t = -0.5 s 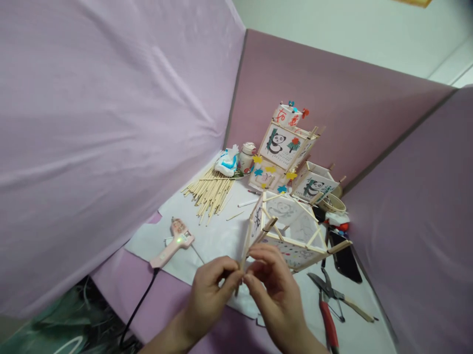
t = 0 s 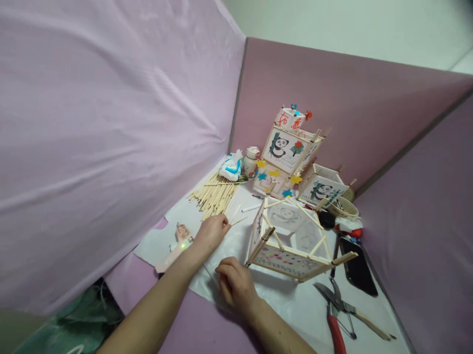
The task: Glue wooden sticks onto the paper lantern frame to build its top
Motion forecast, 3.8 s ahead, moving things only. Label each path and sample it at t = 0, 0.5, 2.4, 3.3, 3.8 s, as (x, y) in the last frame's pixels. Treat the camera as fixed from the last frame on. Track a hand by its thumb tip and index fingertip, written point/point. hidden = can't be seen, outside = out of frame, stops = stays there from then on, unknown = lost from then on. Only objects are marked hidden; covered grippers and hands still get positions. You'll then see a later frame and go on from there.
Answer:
thin wooden stick: (236, 222) (241, 232) stops
left hand: (227, 225)/(228, 227) (226, 195)/(227, 194) (234, 196)/(230, 192) (222, 196)/(223, 195) (226, 195)/(224, 195)
right hand: (225, 276)/(214, 273) (230, 266)/(222, 265) stops

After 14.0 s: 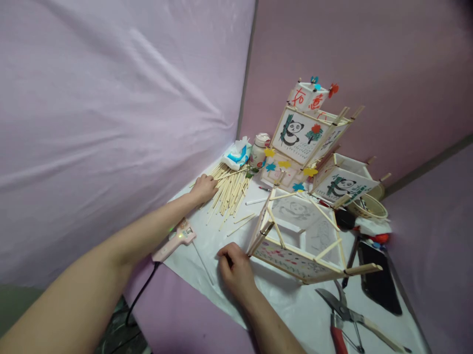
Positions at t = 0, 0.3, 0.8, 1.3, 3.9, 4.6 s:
left hand: (218, 187)/(217, 187) (225, 192)/(230, 190) (218, 186)/(221, 187) (220, 187)/(225, 185) (234, 180)/(237, 177) (240, 182)/(239, 180)

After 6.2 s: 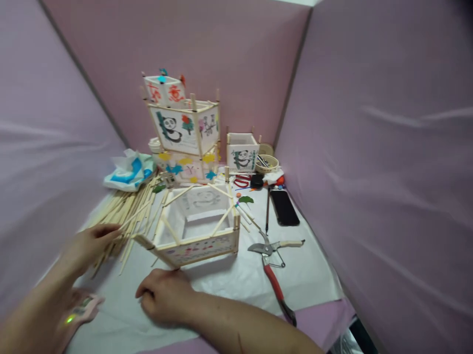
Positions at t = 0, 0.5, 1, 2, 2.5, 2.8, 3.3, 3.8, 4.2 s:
paper lantern frame with diagonal sticks: (196, 225) (196, 225) (196, 225) (204, 239) (248, 307) (229, 280) (201, 233) (185, 236) (195, 233)
right hand: (143, 299)/(135, 298) (140, 301)/(134, 297) (134, 308)/(133, 306) (229, 276)/(242, 238) unknown

